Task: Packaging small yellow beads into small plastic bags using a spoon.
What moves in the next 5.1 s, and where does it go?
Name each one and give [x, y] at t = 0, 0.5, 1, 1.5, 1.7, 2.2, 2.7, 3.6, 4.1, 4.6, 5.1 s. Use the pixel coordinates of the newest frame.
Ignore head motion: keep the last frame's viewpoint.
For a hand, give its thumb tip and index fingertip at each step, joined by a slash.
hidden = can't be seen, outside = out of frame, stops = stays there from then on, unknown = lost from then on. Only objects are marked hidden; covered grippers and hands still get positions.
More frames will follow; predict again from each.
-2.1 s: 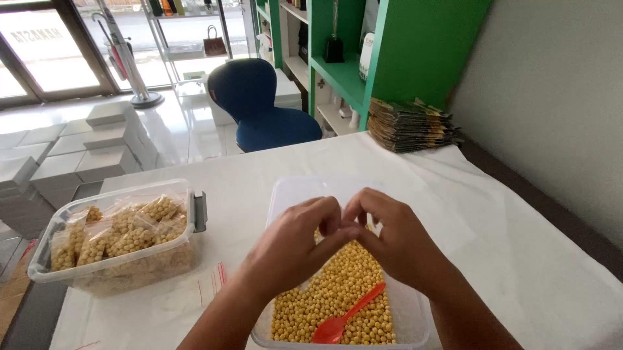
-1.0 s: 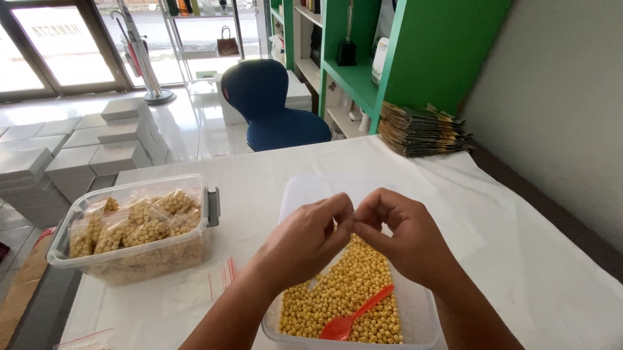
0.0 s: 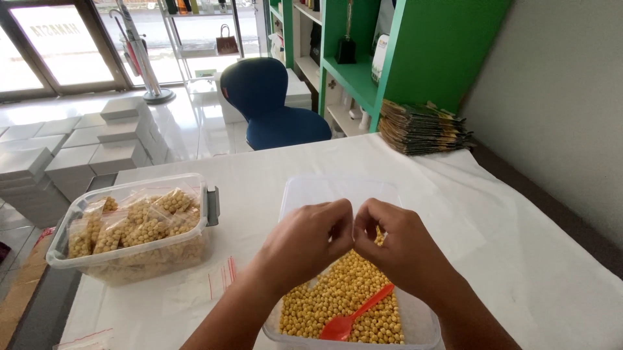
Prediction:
red plastic spoon: [353, 316] [353, 316] [353, 316] [353, 316] [353, 316] [353, 316] [330, 296] [381, 245] [380, 219] [391, 214] [340, 318]
small clear zip bag: [352, 233] [349, 231] [344, 235] [351, 232] [351, 234] [337, 208] [335, 213] [332, 227] [336, 234] [332, 231] [331, 201]
left hand: [351, 232]/[344, 239] [350, 219]/[341, 228] [353, 229]/[347, 236] [362, 243]/[364, 209] [365, 240]/[370, 216] [355, 219]/[345, 190] [352, 223]/[342, 198] [350, 237]/[345, 211] [346, 250]/[347, 223] [349, 231]/[344, 208] [338, 200]/[336, 184]
right hand: [351, 232]/[360, 240] [350, 222]/[350, 229] [359, 231]/[361, 236] [352, 224]/[372, 237] [352, 225]/[369, 236] [358, 263]/[354, 271] [356, 291]/[357, 293] [409, 236]/[415, 248] [409, 213]/[411, 225] [418, 207]/[418, 216] [353, 305]/[352, 318]

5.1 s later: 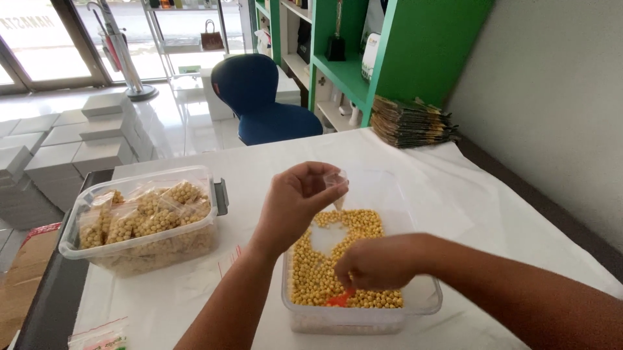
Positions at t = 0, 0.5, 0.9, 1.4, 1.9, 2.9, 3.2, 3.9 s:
red plastic spoon: [347, 296] [389, 223] [388, 194] [391, 190] [369, 240] [386, 199] [379, 188] [376, 194]
small clear zip bag: [337, 189] [338, 207] [342, 213] [342, 213] [339, 196] [336, 213] [335, 216] [333, 219]
left hand: [345, 187]/[341, 173] [353, 216]/[351, 193] [354, 223]/[352, 198] [354, 220]/[352, 197] [354, 197]/[342, 177] [352, 220]/[344, 203] [353, 224]/[343, 206] [350, 216]/[341, 204]
right hand: [356, 284]/[355, 296] [407, 212]/[408, 219] [406, 188]/[402, 194] [409, 181]/[405, 190] [380, 229]/[387, 239] [402, 190]/[410, 201] [393, 184]/[400, 194] [389, 189]/[400, 196]

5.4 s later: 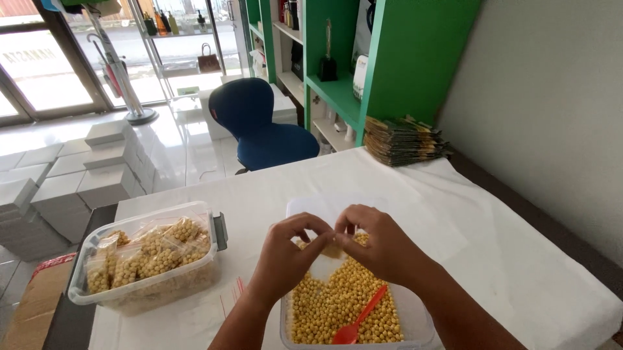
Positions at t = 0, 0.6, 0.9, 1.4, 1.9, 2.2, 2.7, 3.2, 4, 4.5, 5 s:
small clear zip bag: [332, 247] [252, 211] [166, 240] hidden hidden hidden hidden hidden hidden hidden hidden
small clear zip bag: hidden hidden [227, 348] [227, 345] [308, 264] [335, 247] [344, 246] [349, 249] [349, 253] [346, 264] [343, 270]
left hand: [333, 234]/[335, 235] [235, 197]/[242, 197] [179, 228]/[161, 208] outside [286, 256]/[287, 263] [320, 238]/[325, 241] [351, 251]/[335, 262] [353, 251]/[344, 269] [343, 258]/[334, 268] [357, 277]/[356, 247] [361, 283]/[361, 252]
right hand: [336, 237]/[339, 241] [361, 242]/[373, 251] [376, 244]/[385, 256] [371, 258]/[385, 270] [327, 262]/[324, 253] [347, 246]/[348, 246] [345, 245]/[352, 253] [341, 261]/[352, 265] [355, 252]/[373, 262] [348, 258]/[354, 238] [343, 255]/[351, 243]

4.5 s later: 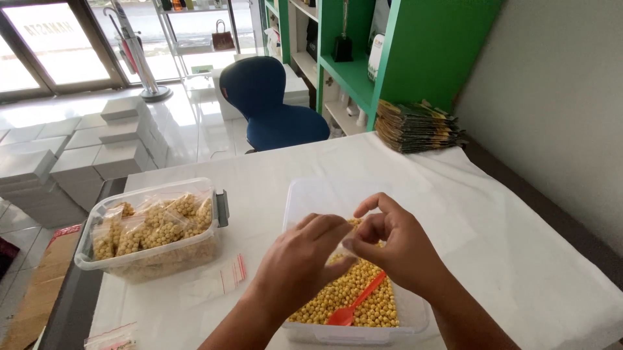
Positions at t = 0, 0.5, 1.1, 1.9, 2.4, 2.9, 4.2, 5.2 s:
red plastic spoon: [354, 304] [354, 304] [355, 308] [344, 295] [385, 231] [373, 225] [371, 263] [380, 223]
small clear zip bag: [343, 247] [339, 253] [326, 233] [324, 233] [331, 240] stops
left hand: [354, 260]/[355, 230] [358, 268]/[360, 236] [348, 244]/[338, 221] [344, 242]/[335, 219] [352, 255]/[336, 233] stops
right hand: [346, 242]/[354, 221] [341, 237]/[350, 226] [360, 284]/[354, 285] [349, 284]/[351, 289] [403, 225]/[409, 237] [388, 218]/[385, 222] [383, 252]/[382, 257] [396, 220]/[396, 225]

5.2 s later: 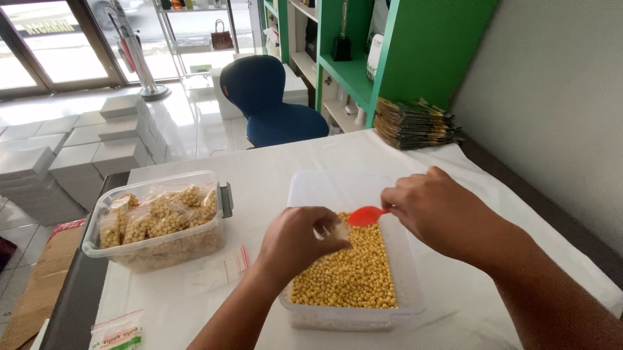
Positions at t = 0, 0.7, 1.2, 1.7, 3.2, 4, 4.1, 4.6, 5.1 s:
red plastic spoon: [378, 212] [344, 295] [370, 246] [373, 211] [351, 287] stops
small clear zip bag: [334, 231] [329, 225] [333, 229] [332, 231] [330, 241] [342, 232] [342, 231] [339, 231] [246, 209]
left hand: [348, 245]/[338, 226] [349, 230]/[336, 215] [350, 241]/[339, 220] [349, 246]/[337, 224] [350, 238]/[335, 227] [335, 220]/[338, 221] [338, 220]/[339, 222] [331, 221]/[328, 228] [245, 191]/[236, 163]
right hand: [393, 209]/[394, 215] [361, 274]/[361, 291] [380, 235]/[381, 244] [387, 207]/[381, 209] [339, 228]/[343, 235] [355, 222]/[356, 227] [350, 223]/[352, 227] [351, 224]/[354, 227] [345, 261]/[351, 260]

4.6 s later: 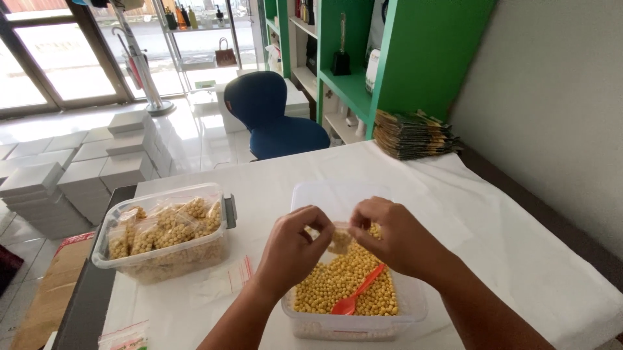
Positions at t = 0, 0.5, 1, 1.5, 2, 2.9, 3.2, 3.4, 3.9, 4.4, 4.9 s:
small clear zip bag: [340, 239] [250, 218] hidden hidden hidden hidden hidden hidden hidden hidden hidden
small clear zip bag: hidden hidden [231, 314] [226, 312] [340, 244] [356, 236] [355, 235] [351, 239] [351, 236] [350, 243] [353, 241]
left hand: [331, 229]/[329, 236] [249, 201]/[240, 175] [226, 342]/[227, 316] [198, 320]/[209, 316] [322, 241]/[327, 243] [362, 254]/[342, 273] [351, 241]/[342, 264] [346, 245]/[338, 259] [348, 243]/[342, 263] [341, 250]/[333, 261] [341, 254]/[336, 267]
right hand: [351, 232]/[354, 235] [346, 268]/[353, 267] [344, 280]/[354, 282] [345, 283]/[353, 284] [352, 235]/[353, 241] [346, 253]/[355, 262] [350, 249]/[350, 256] [352, 246]/[350, 255] [350, 245]/[353, 257] [357, 248]/[361, 256] [355, 247]/[368, 258]

